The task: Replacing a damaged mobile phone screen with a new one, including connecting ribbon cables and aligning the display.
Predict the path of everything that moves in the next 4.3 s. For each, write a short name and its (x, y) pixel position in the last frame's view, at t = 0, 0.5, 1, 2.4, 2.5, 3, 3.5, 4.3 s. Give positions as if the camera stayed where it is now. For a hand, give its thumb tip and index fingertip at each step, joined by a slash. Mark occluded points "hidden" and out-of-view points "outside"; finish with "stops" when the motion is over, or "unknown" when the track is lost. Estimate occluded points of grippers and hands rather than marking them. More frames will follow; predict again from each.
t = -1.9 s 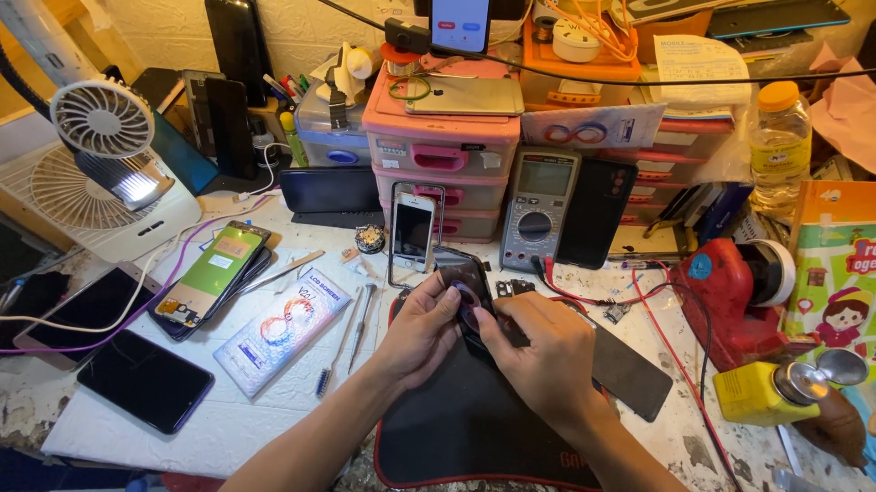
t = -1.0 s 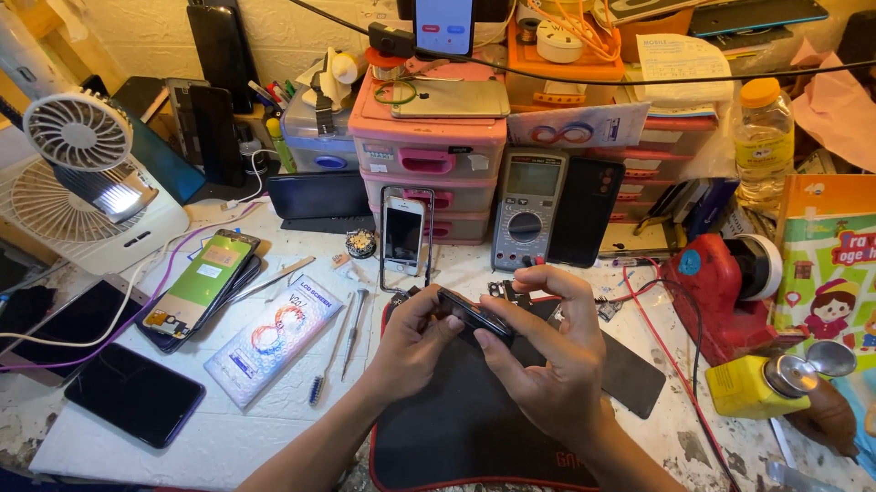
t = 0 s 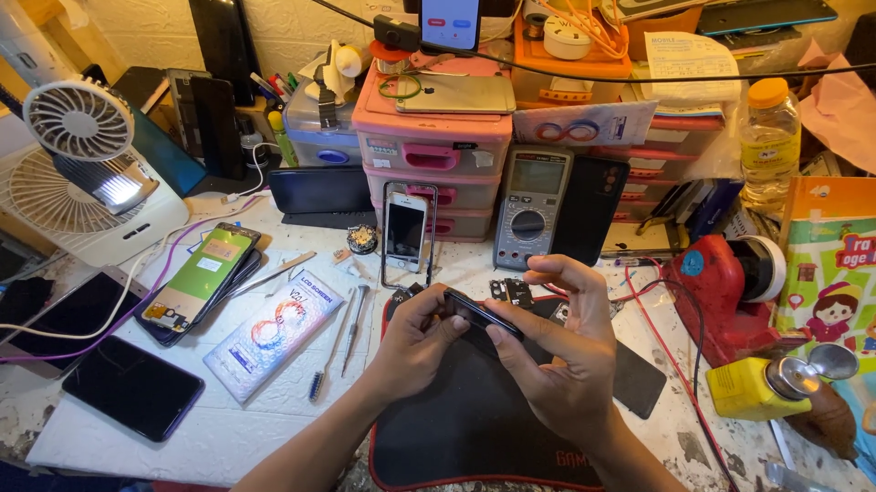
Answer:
smartphone with new LCD screen and open back: (480, 317) (463, 310) (453, 294) (451, 290) (452, 289) (478, 321) (490, 296) (471, 294)
left hand: (467, 319)/(472, 319) (448, 284)/(461, 289) (435, 270)/(443, 267) (443, 283)/(442, 266) (442, 285)/(443, 264) (468, 323)/(478, 324) (428, 303)/(452, 292) (461, 296)/(470, 268)
right hand: (492, 325)/(493, 302) (514, 277)/(494, 263) (486, 302)/(474, 324) (463, 304)/(450, 321) (469, 305)/(456, 323) (504, 291)/(485, 318) (514, 304)/(491, 298) (484, 305)/(473, 287)

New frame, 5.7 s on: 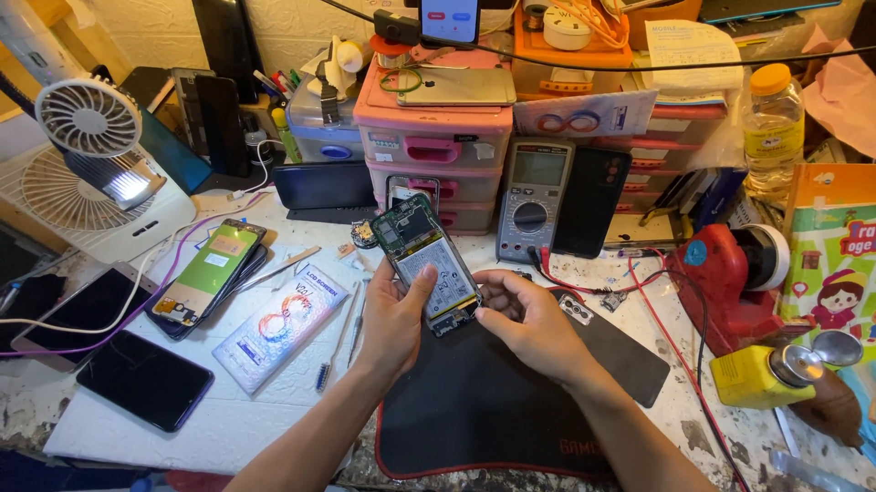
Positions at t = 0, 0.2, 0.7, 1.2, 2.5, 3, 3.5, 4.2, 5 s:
smartphone with new LCD screen and open back: (427, 264) (432, 265) (401, 251) (411, 250) (412, 254) (436, 272) (472, 289) (465, 363) (454, 307)
left hand: (431, 263)/(424, 242) (436, 269)/(428, 247) (399, 252)/(394, 232) (407, 253)/(405, 234) (416, 263)/(411, 247) (437, 278)/(435, 260) (392, 271)/(450, 271) (450, 344)/(487, 331) (438, 300)/(449, 281)
right hand: (479, 313)/(471, 281) (502, 285)/(491, 265) (472, 379)/(471, 327) (454, 396)/(460, 343) (461, 376)/(446, 390) (457, 297)/(453, 266) (486, 308)/(469, 273) (465, 382)/(437, 348) (502, 320)/(474, 313)

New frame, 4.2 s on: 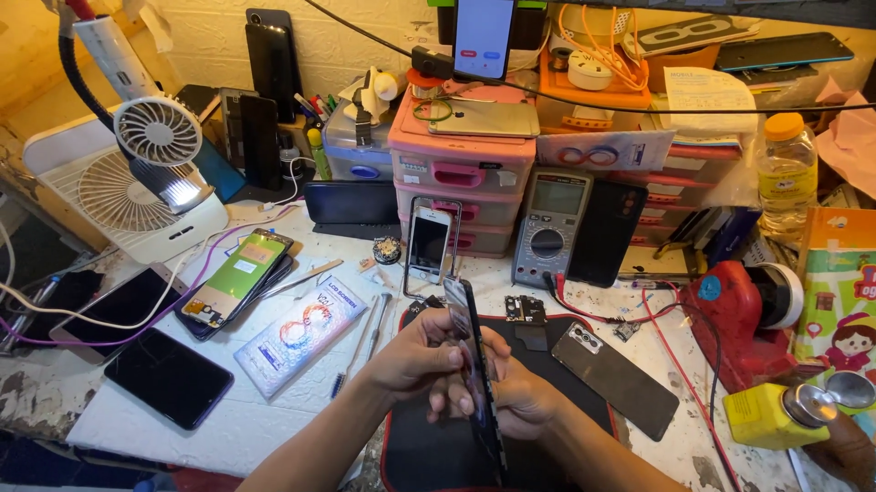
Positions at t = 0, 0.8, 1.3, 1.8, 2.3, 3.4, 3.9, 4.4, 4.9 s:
smartphone with new LCD screen and open back: (476, 376) (467, 322) (475, 306) (473, 299) (466, 300) (461, 296) (441, 284) (392, 267) (385, 262)
left hand: (464, 356)/(498, 346) (453, 315)/(464, 297) (463, 308)/(470, 298) (442, 289)/(459, 295) (436, 290)/(457, 295) (442, 291)/(450, 308) (416, 272)/(434, 268) (382, 254)/(406, 252) (373, 254)/(397, 255)
right hand: (475, 395)/(449, 361) (514, 336)/(486, 329) (494, 329)/(489, 340) (492, 306)/(473, 309) (486, 311)/(470, 317) (484, 311)/(461, 307) (475, 312)/(453, 299) (416, 301)/(400, 288) (407, 307)/(398, 278)

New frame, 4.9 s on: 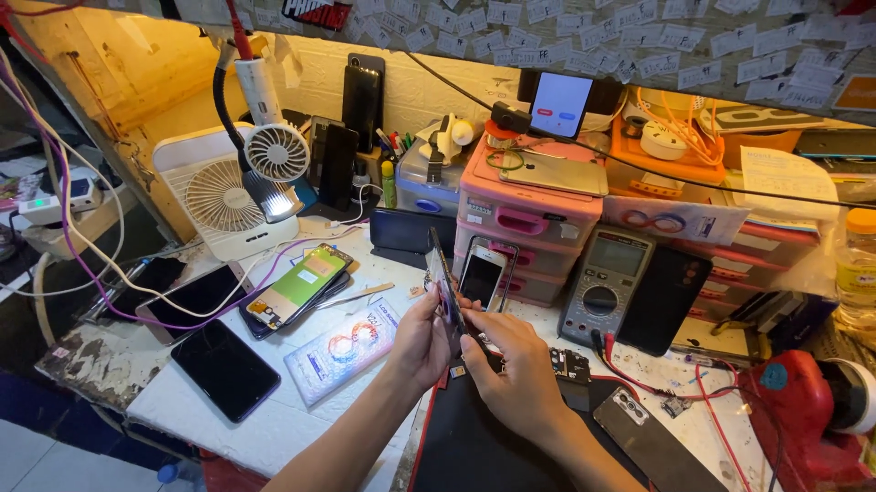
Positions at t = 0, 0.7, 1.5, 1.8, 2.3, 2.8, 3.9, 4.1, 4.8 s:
smartphone with new LCD screen and open back: (448, 294) (438, 292) (474, 311) (478, 317) (480, 306) (492, 319) (523, 345) (524, 346) (505, 329)
left hand: (434, 284)/(456, 289) (433, 281)/(459, 281) (472, 304)/(480, 302) (478, 313)/(487, 300) (482, 318)/(490, 288) (481, 310)/(492, 298) (509, 335)/(519, 340) (506, 341)/(514, 344) (491, 330)/(498, 321)
right hand: (467, 341)/(460, 312) (451, 365)/(450, 331) (471, 334)/(502, 360) (477, 338)/(511, 368) (479, 335)/(511, 358) (498, 331)/(496, 348) (523, 313)/(522, 295) (517, 317)/(516, 300) (505, 354)/(500, 337)

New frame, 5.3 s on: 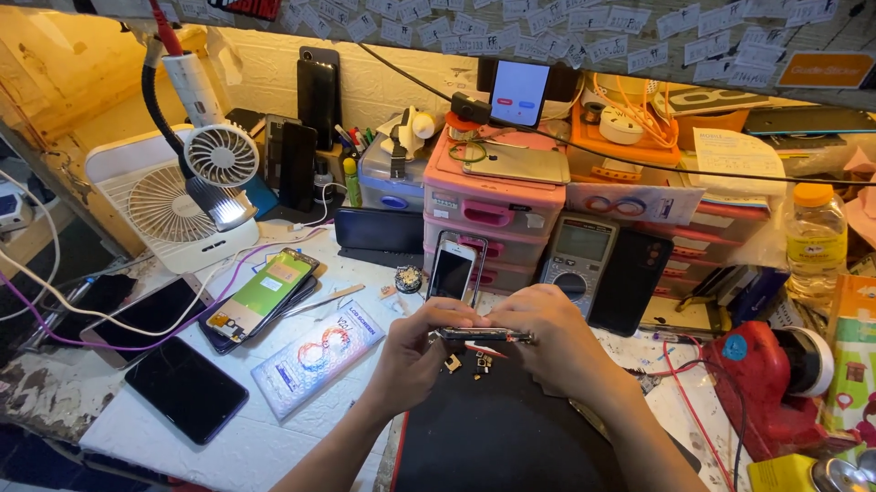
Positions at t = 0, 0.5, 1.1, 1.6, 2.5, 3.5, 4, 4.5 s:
smartphone with new LCD screen and open back: (479, 336) (472, 327) (469, 331) (473, 337) (476, 335) (493, 345) (493, 342) (447, 306)
left hand: (460, 332)/(472, 326) (457, 330)/(463, 321) (456, 324)/(466, 316) (460, 332)/(472, 321) (466, 340)/(482, 325) (479, 348)/(489, 342) (479, 347)/(489, 337) (433, 297)/(444, 290)
right hand: (490, 340)/(480, 333) (474, 356)/(463, 344) (509, 303)/(510, 279) (488, 319)/(498, 313) (471, 337)/(490, 305) (470, 330)/(476, 308) (475, 325)/(478, 309) (473, 325)/(478, 346)

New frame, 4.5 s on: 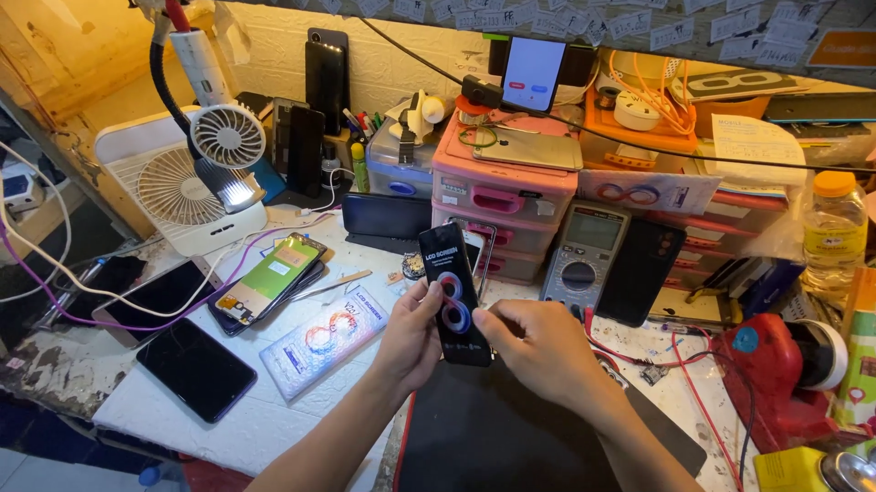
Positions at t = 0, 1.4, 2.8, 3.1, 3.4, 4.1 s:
right hand: (480, 315)/(485, 337) (487, 291)/(478, 309) (472, 291)/(473, 313) (470, 293)/(471, 315) (476, 291)/(479, 317) (468, 298)/(468, 314)

